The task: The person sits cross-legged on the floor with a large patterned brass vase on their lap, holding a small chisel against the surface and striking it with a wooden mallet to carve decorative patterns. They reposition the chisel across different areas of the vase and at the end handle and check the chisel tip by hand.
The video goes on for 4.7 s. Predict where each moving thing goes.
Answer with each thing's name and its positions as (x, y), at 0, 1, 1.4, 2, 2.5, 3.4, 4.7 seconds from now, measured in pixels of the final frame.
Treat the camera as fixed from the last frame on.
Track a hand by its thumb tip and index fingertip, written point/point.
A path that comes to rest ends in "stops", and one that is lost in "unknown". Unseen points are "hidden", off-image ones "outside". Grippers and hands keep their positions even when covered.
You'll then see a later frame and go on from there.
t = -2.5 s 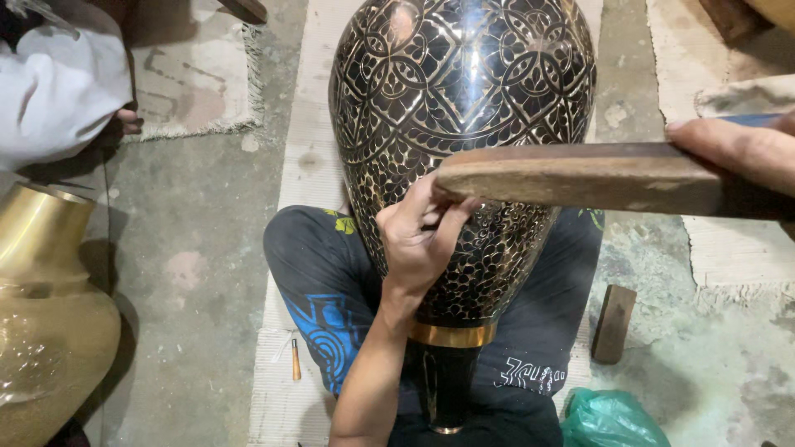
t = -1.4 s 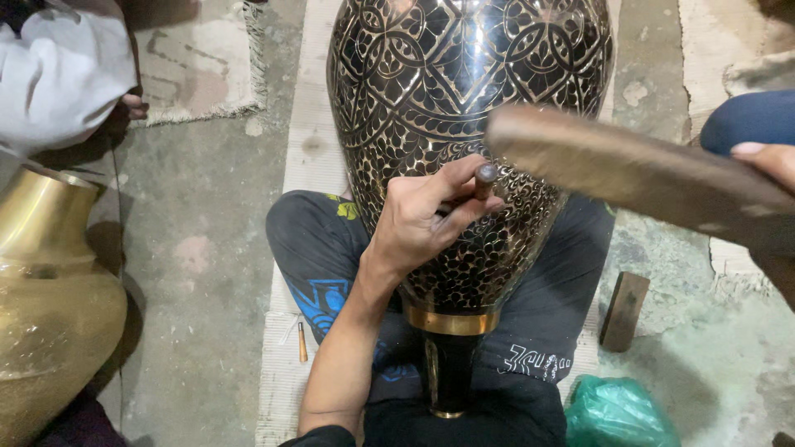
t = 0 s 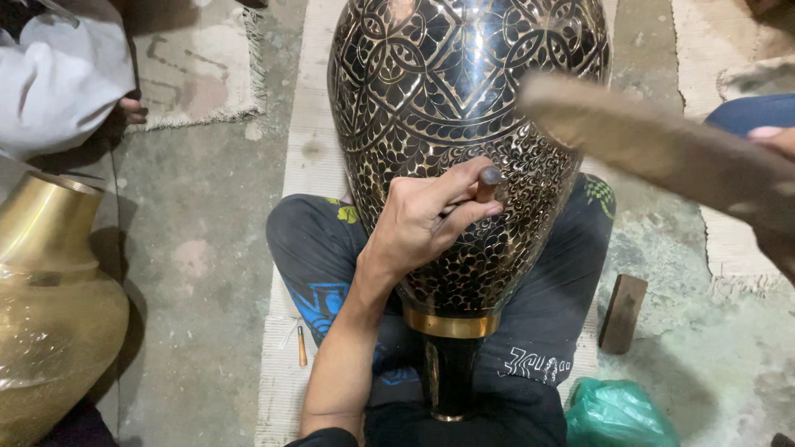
flat wooden mallet stick: (671, 155) (671, 127) (621, 180) (616, 203) (649, 202) (624, 218) (658, 167)
left hand: (495, 207)/(493, 162) (493, 199)/(486, 157) (491, 205)/(486, 180) (497, 216)/(507, 183) (495, 214)/(500, 182) (502, 214)/(507, 182) (493, 202)/(496, 169)
right hand: (719, 214)/(705, 166) (716, 194)/(701, 141) (712, 221)/(704, 160) (649, 265)/(658, 205) (689, 274)/(695, 199) (688, 252)/(693, 194) (695, 234)/(715, 178)

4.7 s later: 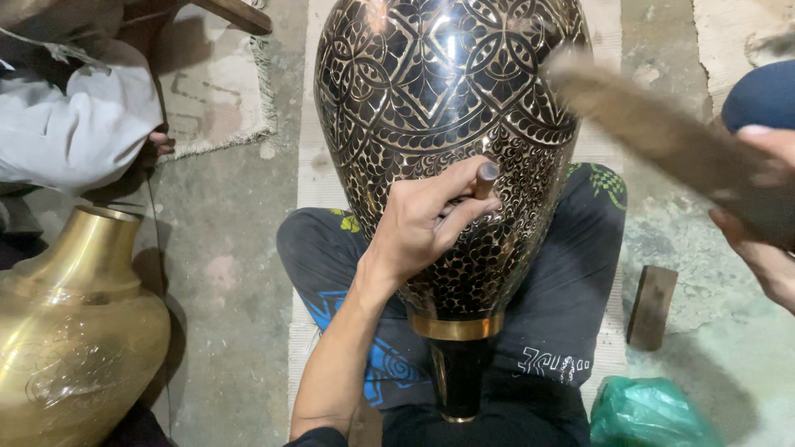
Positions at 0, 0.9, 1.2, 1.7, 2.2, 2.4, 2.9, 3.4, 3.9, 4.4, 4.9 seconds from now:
small orange-handled chisel: (482, 185) (502, 203) (500, 201) (504, 202) (506, 202) (506, 203) (507, 202) (497, 201) (477, 204) (503, 177) (527, 220)
flat wooden mallet stick: (677, 149) (600, 222) (734, 183) (651, 218) (647, 223) (652, 224) (649, 220) (643, 197) (606, 206) (635, 217) (554, 269)
left hand: (491, 202)/(491, 168) (508, 228)/(518, 192) (506, 228)/(512, 195) (509, 227)/(519, 189) (509, 224)/(521, 189) (506, 226)/(520, 193) (506, 226)/(525, 184) (503, 220)/(511, 190) (496, 219)/(487, 199) (508, 203)/(515, 153) (510, 236)/(519, 216)
right hand: (724, 218)/(740, 156) (640, 286)/(642, 222) (686, 257)/(692, 230) (701, 253)/(702, 197) (696, 274)/(694, 206) (685, 272)/(694, 208) (682, 267)/(700, 206) (672, 247)/(683, 192) (683, 242)/(675, 195) (632, 285)/(660, 223) (545, 319)/(575, 270)

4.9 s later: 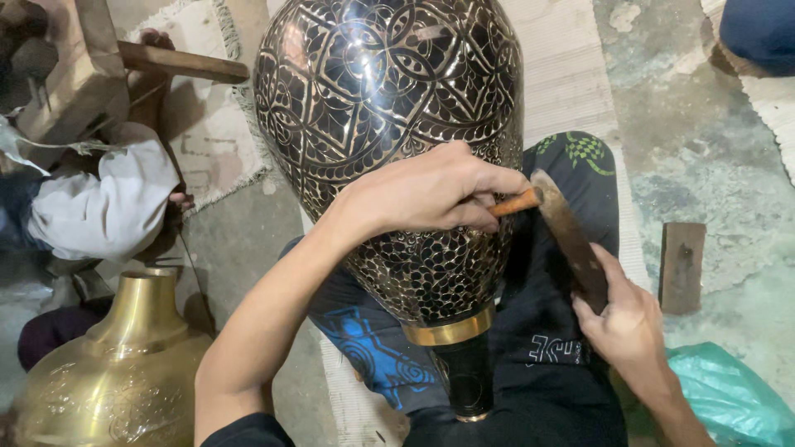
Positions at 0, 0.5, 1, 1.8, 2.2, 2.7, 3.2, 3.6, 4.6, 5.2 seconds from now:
small orange-handled chisel: (509, 206) (513, 224) (517, 224) (512, 217) (512, 215) (516, 213) (517, 213) (515, 211) (465, 194) (458, 193)
flat wooden mallet stick: (571, 242) (579, 265) (580, 271) (590, 251) (590, 249) (622, 249) (669, 253) (588, 252) (570, 191) (592, 170)
left hand: (496, 225)/(501, 203) (495, 244)/(521, 220) (498, 247)/(512, 220) (501, 243)/(513, 208) (500, 239)/(509, 205) (506, 234)/(531, 206) (501, 232)/(520, 203) (506, 228)/(527, 198) (476, 213)/(470, 182) (476, 207)/(467, 177)
right hand: (572, 295)/(593, 240) (568, 308)/(599, 273) (573, 320)/(597, 276) (600, 290)/(614, 245) (585, 302)/(606, 253) (592, 285)/(624, 249) (591, 281)/(642, 246) (580, 295)/(607, 250) (635, 254)/(610, 183) (666, 231)/(629, 158)

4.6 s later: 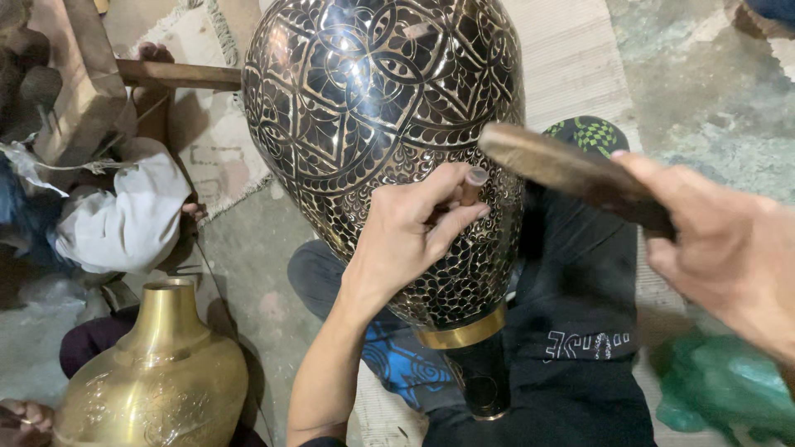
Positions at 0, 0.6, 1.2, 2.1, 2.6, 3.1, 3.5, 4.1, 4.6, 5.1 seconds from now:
small orange-handled chisel: (470, 192) (462, 193) (468, 189) (475, 188) (478, 189) (472, 179) (478, 180) (470, 180) (474, 176) (475, 174)
flat wooden mallet stick: (584, 178) (606, 155) (606, 157) (608, 146) (603, 160) (587, 156) (627, 148) (607, 153) (634, 115) (621, 133)
left hand: (482, 211)/(474, 180) (481, 206)/(470, 176) (482, 205)/(472, 184) (484, 204)/(481, 172) (484, 209)/(481, 184) (488, 196)/(480, 161) (490, 199)/(487, 165) (488, 194)/(475, 172) (484, 194)/(479, 159) (485, 192)/(479, 162)
right hand: (656, 241)/(627, 168) (689, 216)/(646, 141) (699, 203)/(650, 121) (704, 191)/(658, 115) (687, 205)/(638, 118) (662, 207)/(634, 137) (708, 201)/(681, 116) (698, 213)/(662, 109) (694, 186)/(668, 92) (697, 178)/(666, 101)

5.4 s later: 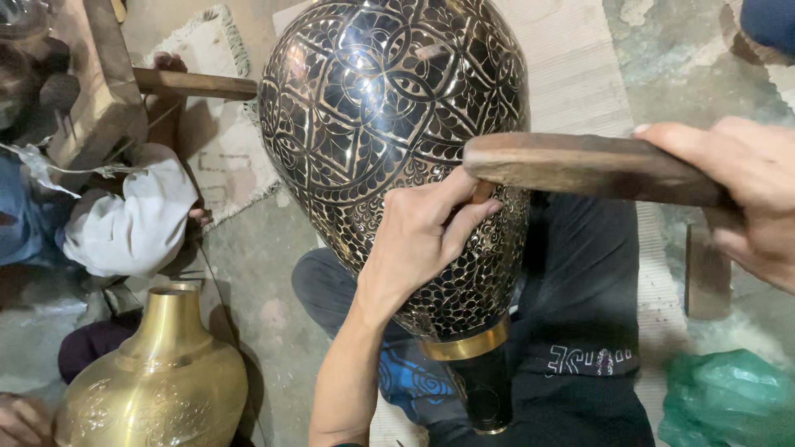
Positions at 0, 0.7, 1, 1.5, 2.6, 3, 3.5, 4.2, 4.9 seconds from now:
black engraved brass vase: (412, 174) (412, 174) (424, 170) (442, 168) (412, 170) stops
small orange-handled chisel: (481, 192) (279, 201) (289, 192) hidden hidden (314, 199) (456, 205) (532, 237) (532, 242)
flat wooden mallet stick: (602, 169) (597, 233) (581, 325) (575, 341) (575, 341) (579, 336) (674, 273) (574, 272) (613, 296)
left hand: (497, 203)/(483, 185) (296, 189)/(279, 190) (289, 164)/(286, 162) (345, 126)/(358, 115) (299, 121)/(319, 119) (337, 197)/(332, 202) (467, 239)/(466, 195) (513, 260)/(553, 230) (510, 265)/(551, 233)
right hand: (688, 199)/(649, 126) (622, 290)/(630, 225) (570, 312)/(595, 262) (558, 198)/(581, 151) (555, 142)/(524, 133) (548, 318)/(588, 266) (593, 304)/(587, 286) (567, 319)/(594, 282) (604, 339)/(632, 307)

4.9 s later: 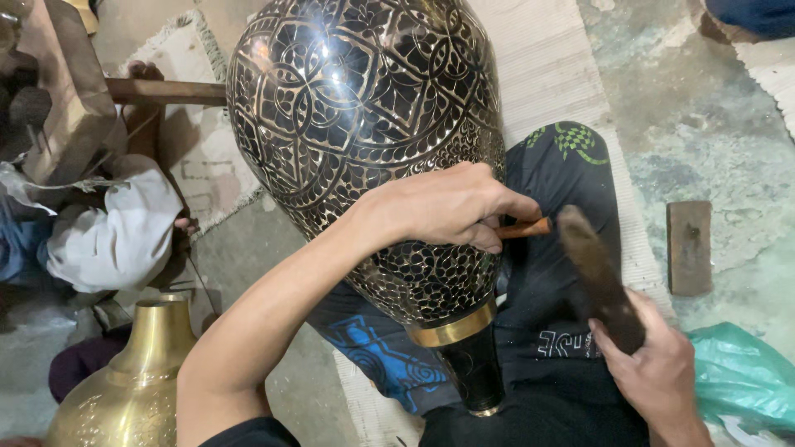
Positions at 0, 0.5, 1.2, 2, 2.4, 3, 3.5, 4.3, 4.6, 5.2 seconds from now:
small orange-handled chisel: (517, 230) (518, 230) (520, 230) (523, 220) (518, 224) (506, 195) (428, 238) (417, 268) (419, 249) (418, 258)
flat wooden mallet stick: (601, 279) (601, 280) (654, 293) (618, 276) (601, 275) (601, 276) (572, 214) (558, 225) (555, 202) (552, 205)
left hand: (497, 255)/(535, 220) (499, 255)/(538, 222) (497, 252)/(539, 224) (505, 243)/(532, 209) (499, 245)/(517, 216) (506, 213)/(534, 184) (451, 235)/(439, 226) (439, 249)/(430, 250) (442, 232)/(434, 230) (445, 238)/(435, 236)
right hand: (596, 322)/(622, 290) (591, 340)/(621, 306) (596, 330)/(620, 307) (602, 329)/(629, 290) (601, 335)/(620, 303) (590, 332)/(621, 292) (597, 271)/(601, 201) (656, 241)/(589, 180) (668, 215)/(605, 167) (666, 225)/(623, 167)

